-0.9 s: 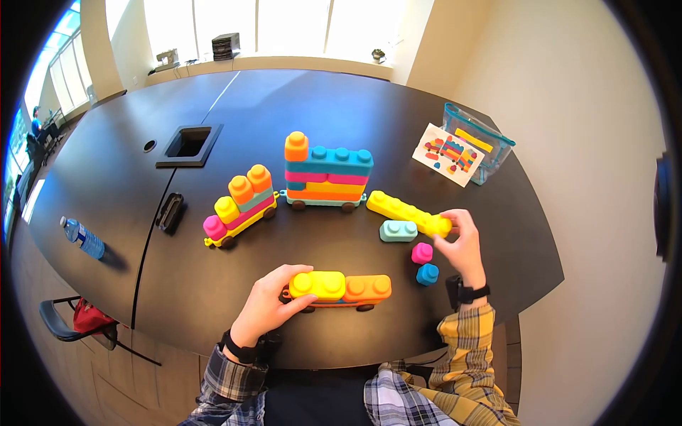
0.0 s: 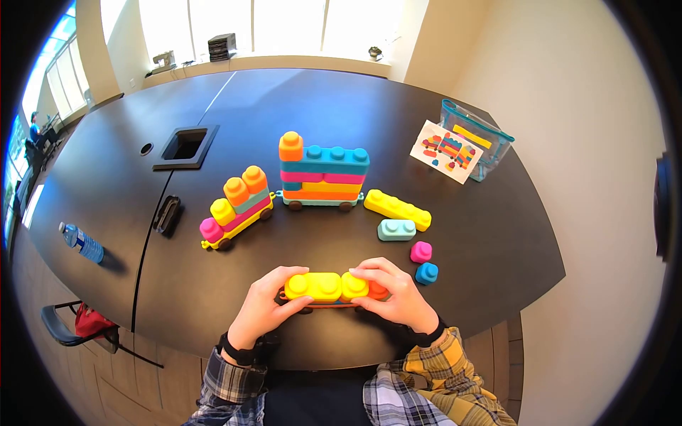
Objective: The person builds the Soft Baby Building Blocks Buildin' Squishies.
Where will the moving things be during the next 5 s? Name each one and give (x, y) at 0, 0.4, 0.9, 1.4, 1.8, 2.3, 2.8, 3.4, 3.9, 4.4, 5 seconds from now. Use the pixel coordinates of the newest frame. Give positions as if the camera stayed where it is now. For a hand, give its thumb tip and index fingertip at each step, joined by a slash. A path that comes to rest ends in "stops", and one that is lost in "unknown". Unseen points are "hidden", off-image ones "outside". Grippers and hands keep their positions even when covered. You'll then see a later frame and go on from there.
small blue single-stud block: (426, 274) (426, 274) (426, 273) (411, 270) (382, 284) (386, 283) (381, 306) stops
long yellow four-stud block: (397, 210) (397, 210) (397, 210) (397, 210) (397, 210) (397, 210) (398, 209) (408, 187) (343, 278) stops
right hand: (355, 299)/(350, 268) (355, 300)/(351, 268) (426, 279)/(431, 253) (412, 281)/(417, 252) (382, 297)/(377, 268) (381, 297)/(377, 268) (419, 224)/(424, 206) (428, 215)/(431, 195) (390, 288)/(385, 253) (385, 293)/(377, 259) (382, 293)/(378, 259)

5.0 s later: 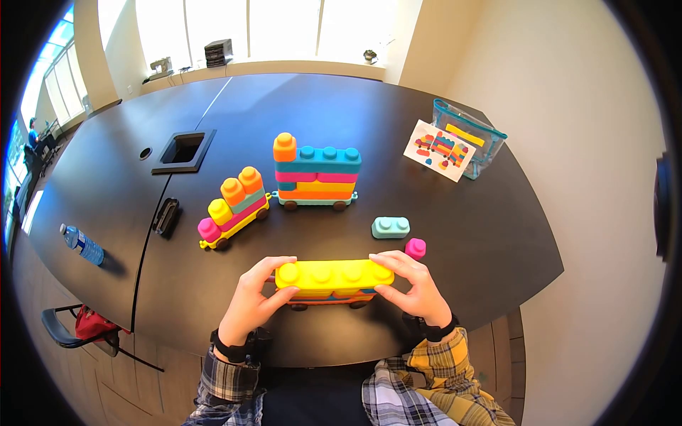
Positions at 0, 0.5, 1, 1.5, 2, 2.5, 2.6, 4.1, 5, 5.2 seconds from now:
orange wheeled block train car: (329, 297) (328, 297) (328, 297) (327, 296) (328, 297) (328, 297) (328, 298) (402, 221) (397, 218) (397, 218)
small yellow single-stud block: (345, 293) (345, 293) (345, 293) (345, 293) (345, 293) (345, 293) (345, 293) (413, 220) stops
small blue single-stud block: (368, 291) (368, 291) (368, 291) (368, 291) (368, 291) (368, 291) (368, 291) (431, 233) (427, 227) (427, 227)
long yellow four-stud block: (335, 274) (334, 274) (334, 274) (328, 281) (334, 282) (334, 282) (334, 283) (408, 209) (405, 203) (405, 203)
light blue two-stud block: (390, 228) (390, 228) (373, 220) (337, 268) (338, 270) (338, 270) (338, 270) (421, 192) (416, 186) (416, 186)
small pink single-stud block: (416, 248) (416, 248) (416, 248) (416, 248) (416, 248) (412, 239) (406, 245) (453, 213) (445, 206) (445, 206)
right hand: (375, 287)/(371, 253) (398, 231)/(397, 208) (380, 235)/(381, 206) (349, 282)/(336, 250) (399, 244)/(402, 209) (407, 249)/(412, 225) (399, 257)/(407, 225) (411, 247)/(417, 224) (444, 251)/(455, 232) (474, 266)/(474, 264)

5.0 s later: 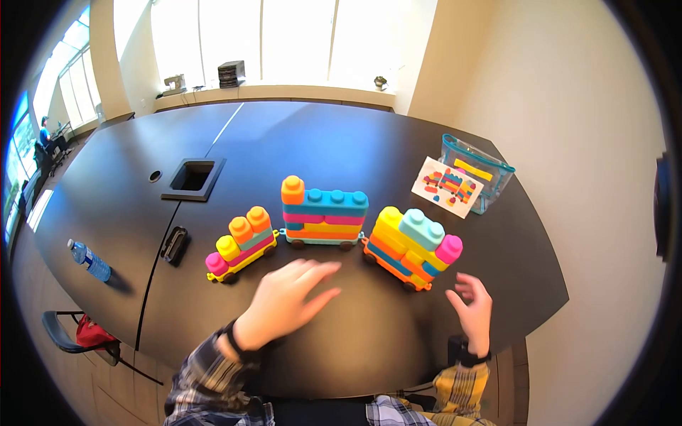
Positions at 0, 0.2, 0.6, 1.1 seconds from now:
left hand: (332, 288)/(333, 263) (228, 302)/(224, 295) (127, 311)/(138, 318) (100, 314)/(113, 321)
right hand: (447, 292)/(459, 273) (475, 307)/(475, 306) (516, 320)/(497, 325) (526, 320)/(509, 321)

